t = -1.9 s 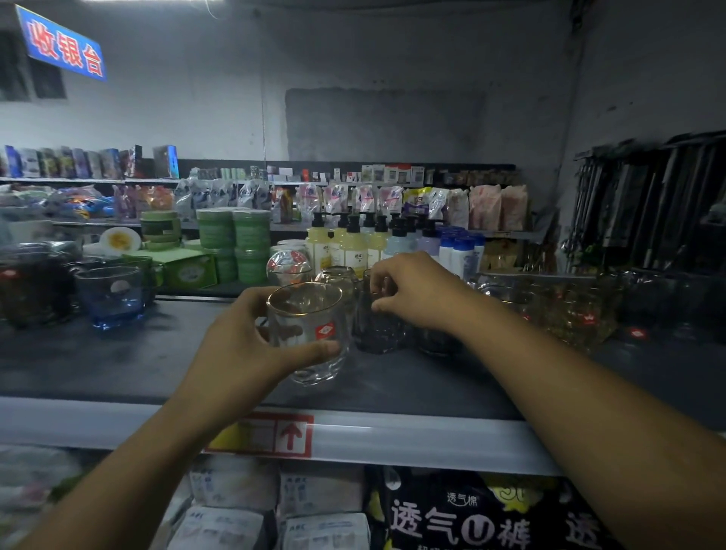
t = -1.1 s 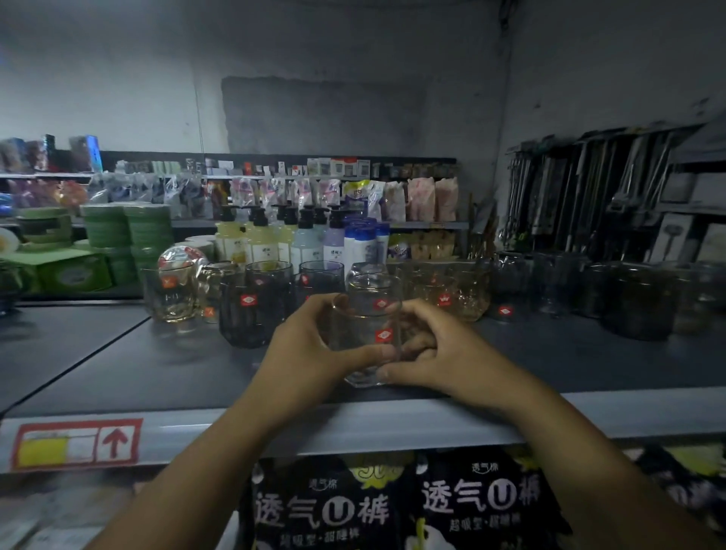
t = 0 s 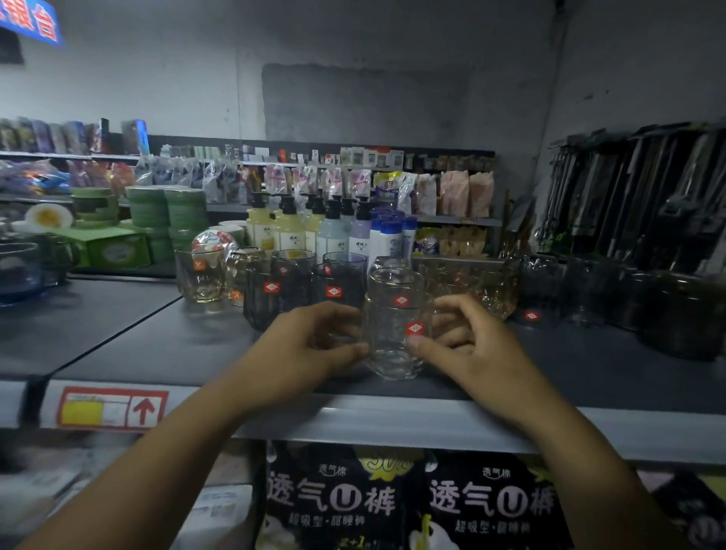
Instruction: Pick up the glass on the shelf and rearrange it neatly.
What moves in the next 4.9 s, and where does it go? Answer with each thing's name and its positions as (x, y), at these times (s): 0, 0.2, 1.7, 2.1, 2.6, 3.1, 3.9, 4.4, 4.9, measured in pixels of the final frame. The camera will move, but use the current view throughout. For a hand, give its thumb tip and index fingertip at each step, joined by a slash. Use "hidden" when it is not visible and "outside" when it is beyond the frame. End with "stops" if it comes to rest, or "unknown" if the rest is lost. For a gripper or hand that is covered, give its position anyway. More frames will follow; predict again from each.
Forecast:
tall smoky glass mug: hidden hidden outside outside outside outside (25, 407) (571, 317) (667, 309)
blue square glass: (14, 272) (14, 272) outside outside outside outside (380, 503) outside outside
left hand: (365, 349)/(365, 313) (308, 339)/(312, 309) outside outside outside outside (57, 492)/(107, 342) (637, 358)/(542, 281) (722, 332)/(617, 284)
right hand: (407, 343)/(425, 306) (410, 338)/(425, 311) outside outside outside outside (179, 547)/(373, 492) (700, 423)/outside outside

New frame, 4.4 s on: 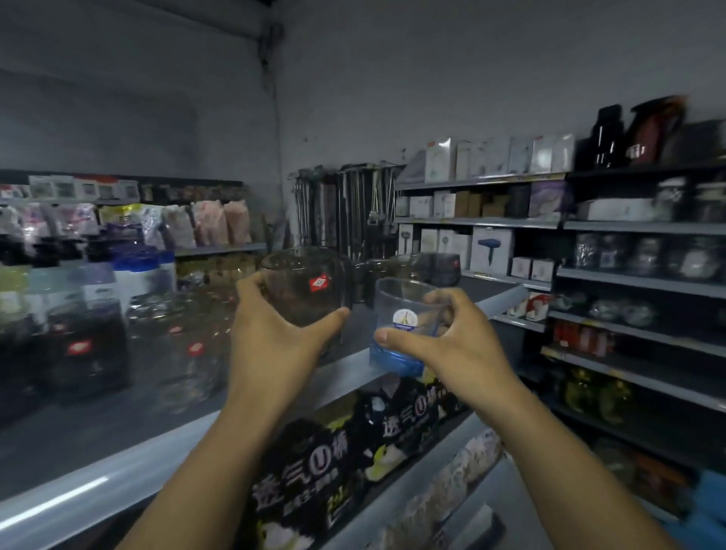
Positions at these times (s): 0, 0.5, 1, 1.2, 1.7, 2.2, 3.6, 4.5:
tall smoky glass mug: (306, 297) (357, 283) (360, 290) (368, 292) (367, 290) (358, 288) (374, 282) (374, 282)
blue square glass: (406, 327) (435, 277) (416, 290) (419, 292) (422, 291) (420, 292) (473, 271) (453, 270)
left hand: (347, 311)/(283, 278) (391, 286)/(338, 271) (390, 291)/(340, 275) (384, 307)/(345, 266) (380, 301)/(347, 278) (372, 300)/(341, 279) (469, 278)/(455, 256) (460, 265)/(441, 262)
right hand: (377, 334)/(419, 298) (425, 280)/(432, 258) (416, 296)/(407, 276) (422, 300)/(408, 279) (429, 298)/(407, 278) (427, 299)/(406, 279) (477, 273)/(463, 258) (442, 247)/(432, 242)

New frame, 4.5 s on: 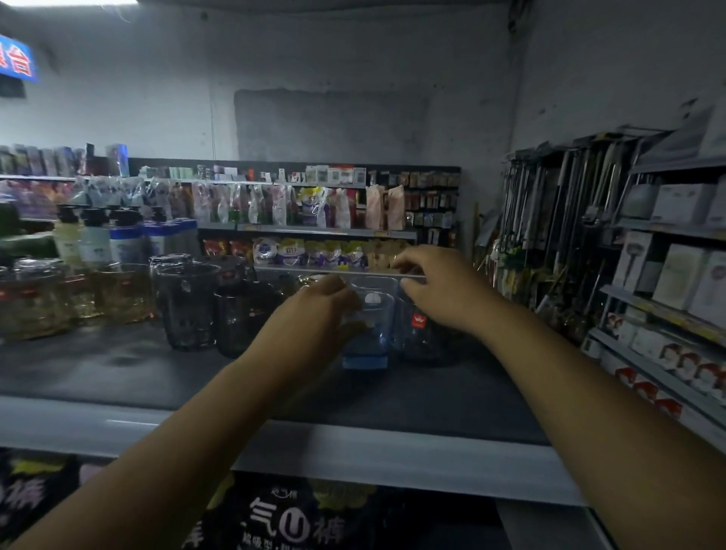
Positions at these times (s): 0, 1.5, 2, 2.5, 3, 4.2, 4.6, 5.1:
blue square glass: (368, 331) (362, 325) (359, 324) (360, 325) (354, 324) hidden hidden hidden
left hand: (372, 327)/(365, 309) (344, 333)/(358, 289) (350, 325)/(358, 288) (349, 326)/(358, 290) (348, 320)/(352, 282) outside outside outside
right hand: (402, 279)/(390, 265) (423, 301)/(417, 283) (390, 269)/(377, 267) (350, 270)/(362, 295) (353, 278)/(355, 284) outside outside outside

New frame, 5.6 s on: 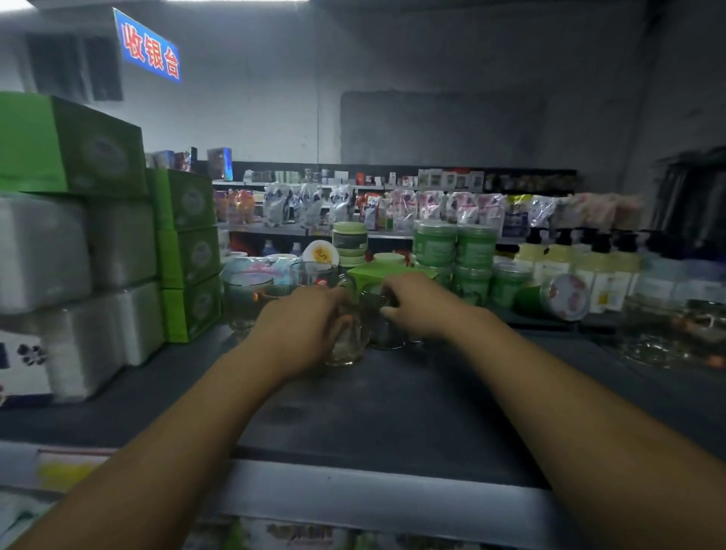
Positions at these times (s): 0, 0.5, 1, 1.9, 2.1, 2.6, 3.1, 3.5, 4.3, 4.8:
amber glass with orange label: (340, 331) (323, 359) (318, 357) (328, 367) (368, 361) outside outside outside outside outside
dark mug with swan label: (389, 318) (402, 352) (408, 350) (418, 358) (483, 368) outside outside outside outside outside
left hand: (349, 317)/(354, 301) (338, 369)/(324, 330) (342, 379)/(314, 313) (363, 398)/(322, 331) (399, 386)/(360, 330) outside/(681, 357) outside outside outside/(721, 340) outside
right hand: (382, 309)/(385, 302) (385, 367)/(423, 336) (439, 351)/(455, 304) (457, 329)/(465, 344) (538, 331)/(552, 351) outside outside outside outside outside

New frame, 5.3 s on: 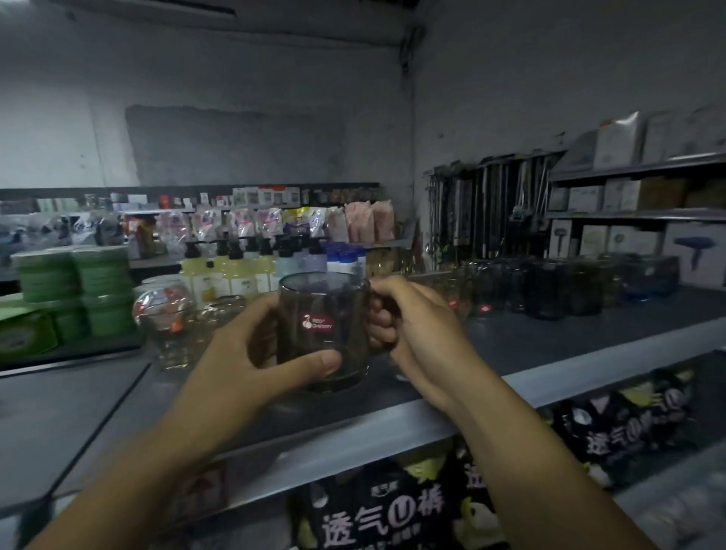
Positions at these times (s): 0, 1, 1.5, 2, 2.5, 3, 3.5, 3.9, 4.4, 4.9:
dark mug with swan label: (324, 331) (651, 294) (619, 299) (628, 295) (628, 296) (633, 294) stops
left hand: (333, 366)/(321, 309) (683, 314)/(633, 290) (652, 313)/(610, 292) (664, 310)/(608, 291) (665, 308)/(606, 289) (645, 303)/(594, 285) (499, 369)/(467, 338) outside outside outside
right hand: (369, 284)/(379, 304) (679, 295)/(685, 274) (641, 290)/(644, 276) (648, 296)/(641, 287) (647, 296)/(640, 288) (659, 295)/(659, 280) (548, 342)/(528, 299) outside outside outside

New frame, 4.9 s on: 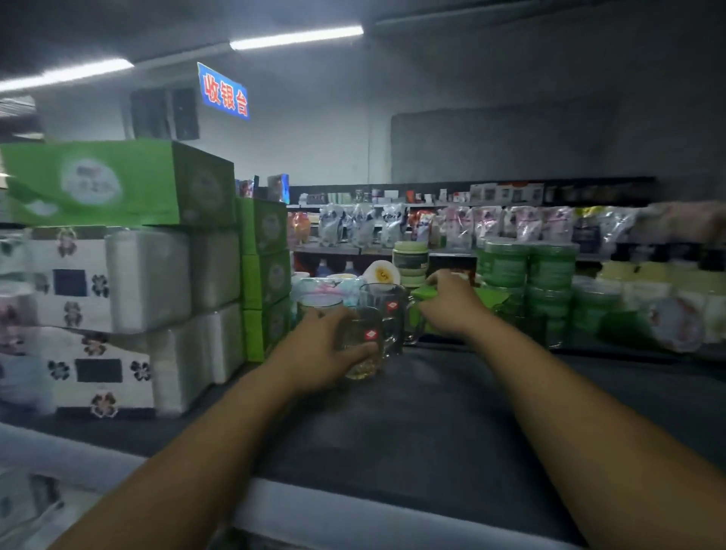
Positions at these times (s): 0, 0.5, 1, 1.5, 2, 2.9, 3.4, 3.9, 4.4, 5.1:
ribbed amber glass mug: (358, 342) (352, 356) (369, 342) outside hidden hidden hidden hidden hidden outside
tall gray glass mug: (383, 318) (377, 315) (498, 308) outside hidden hidden outside outside outside hidden
left hand: (376, 349)/(365, 319) (370, 352)/(337, 333) (384, 361)/(370, 323) outside unknown
right hand: (416, 305)/(424, 288) (406, 313)/(405, 322) (534, 271)/(539, 290) unknown

